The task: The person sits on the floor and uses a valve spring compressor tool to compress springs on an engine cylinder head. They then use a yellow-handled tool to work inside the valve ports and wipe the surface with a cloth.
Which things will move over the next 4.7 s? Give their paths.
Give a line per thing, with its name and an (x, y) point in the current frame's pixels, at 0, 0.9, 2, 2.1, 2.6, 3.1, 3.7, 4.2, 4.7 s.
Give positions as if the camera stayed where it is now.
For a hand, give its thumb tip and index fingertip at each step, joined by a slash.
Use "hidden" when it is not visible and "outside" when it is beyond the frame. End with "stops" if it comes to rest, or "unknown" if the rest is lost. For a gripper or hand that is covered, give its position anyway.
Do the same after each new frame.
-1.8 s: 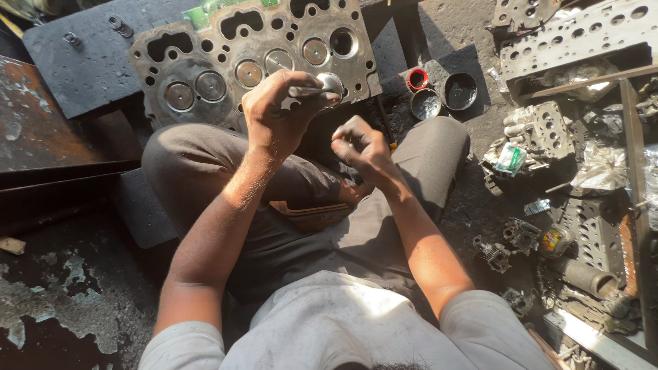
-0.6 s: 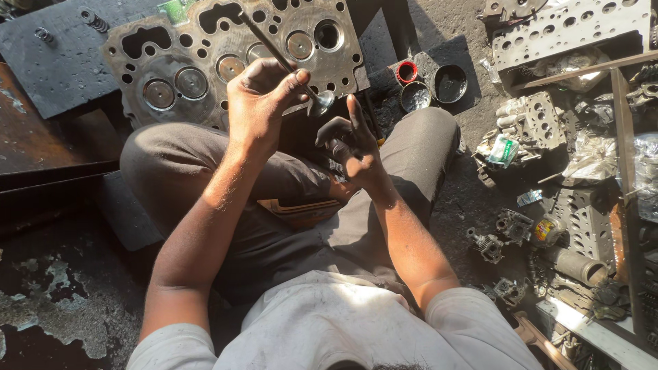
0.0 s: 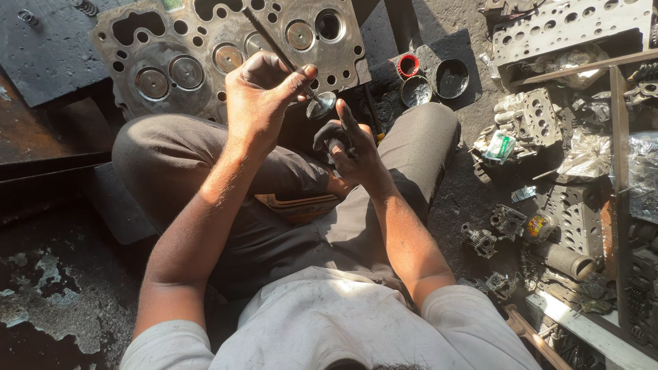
steel engine valve: (320, 104) (322, 107) (325, 115) (324, 112) (315, 99) (295, 59) (338, 73) (400, 40) outside
left hand: (309, 70)/(297, 73) (302, 89)/(304, 78) (307, 96)/(308, 84) (302, 95)/(299, 84) (286, 84)/(283, 71) (288, 77)/(285, 71) (326, 122)/(329, 108) (329, 111)/(332, 81) (338, 194)/(333, 177)
right hand: (331, 143)/(343, 98) (337, 155)/(339, 105) (340, 157)/(345, 104) (341, 156)/(333, 111) (351, 137)/(329, 116) (317, 153)/(316, 149) (354, 111)/(345, 73) (380, 74)/(395, 42) (376, 18)/outside

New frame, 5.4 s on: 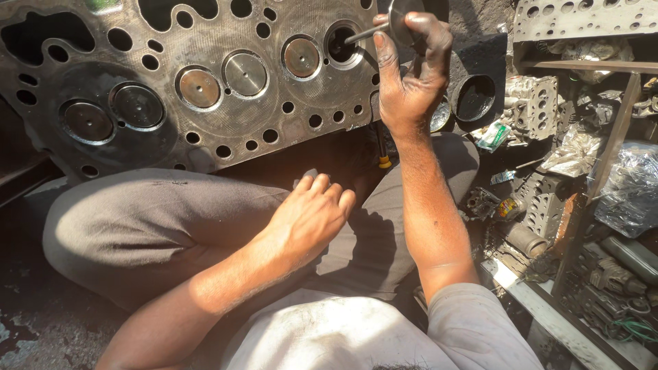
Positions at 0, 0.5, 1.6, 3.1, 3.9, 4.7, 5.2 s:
steel engine valve: (401, 23) (390, 38) (345, 46) stops
dark grey cloth: (307, 178) (316, 191) (314, 178) (309, 177) (403, 173) (371, 143) (368, 138)
left hand: (328, 218)/(335, 205) (340, 242)/(337, 229) (326, 223)/(333, 211) (299, 114)/(278, 92) (381, 193)/(377, 145) (376, 193)/(371, 186) (360, 200)/(350, 196)
right hand: (375, 41)/(405, 23) (385, 89)/(391, 52) (345, 67)/(385, 23) (323, 152)/(315, 147) (402, 144)/(394, 131) (345, 59)/(352, 58) (345, 53)/(354, 49)

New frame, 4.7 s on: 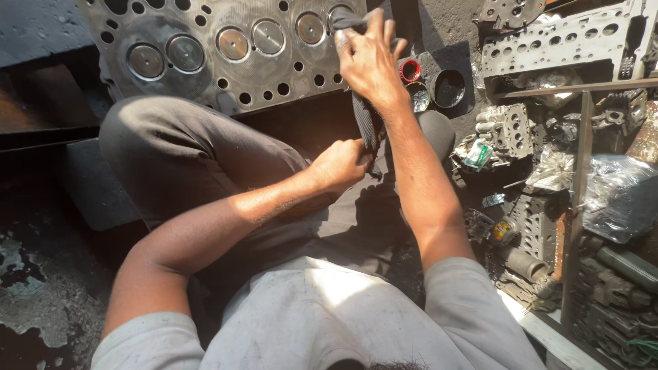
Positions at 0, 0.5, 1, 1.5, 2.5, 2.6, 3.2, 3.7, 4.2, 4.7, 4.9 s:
dark grey cloth: (364, 108) (361, 99) (355, 99) (387, 165) (352, 142) (349, 154) (333, 147) (294, 137) (299, 135) (323, 141) (321, 140)
valve lapping stick with yellow suction tip: (374, 116) (374, 116) (374, 116) (374, 116) (374, 116) (374, 116) (390, 102) (353, 180) (329, 168) (342, 171) (340, 175)
left hand: (370, 161)/(366, 159) (357, 164)/(348, 163) (344, 154)/(338, 142) (370, 164)/(362, 153) (338, 136)/(324, 143) (333, 147)/(325, 145) (329, 133)/(321, 129) (293, 132)/(280, 131) (293, 120)/(299, 107) (321, 139)/(319, 120) (316, 143)/(320, 128)
right hand: (342, 44)/(348, 50) (342, 40)/(349, 43) (345, 44)/(350, 46) (354, 194)/(346, 195) (374, 124)/(385, 119) (378, 115)/(382, 110) (375, 97)/(385, 100) (348, 202)/(339, 160) (335, 193)/(324, 172) (335, 171)/(330, 157) (325, 174)/(318, 166)

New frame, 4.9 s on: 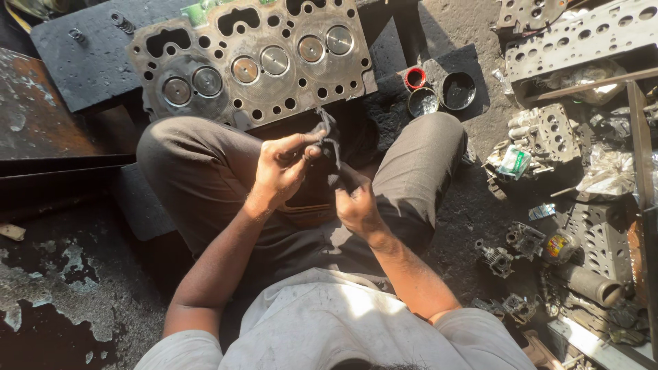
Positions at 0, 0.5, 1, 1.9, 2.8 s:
dark grey cloth: (325, 146) (325, 150) (316, 136) (322, 143) (344, 167)
valve lapping stick with yellow suction tip: (340, 175) (337, 195) (337, 189) (338, 217) (344, 3)
left hand: (319, 148)/(323, 135) (319, 167)/(320, 151) (324, 153)/(311, 152) (326, 153)/(323, 143) (335, 169)/(330, 163)
right hand: (336, 181)/(329, 173) (340, 185)/(316, 185) (361, 180)/(340, 144) (347, 175)/(334, 178) (375, 10)/outside

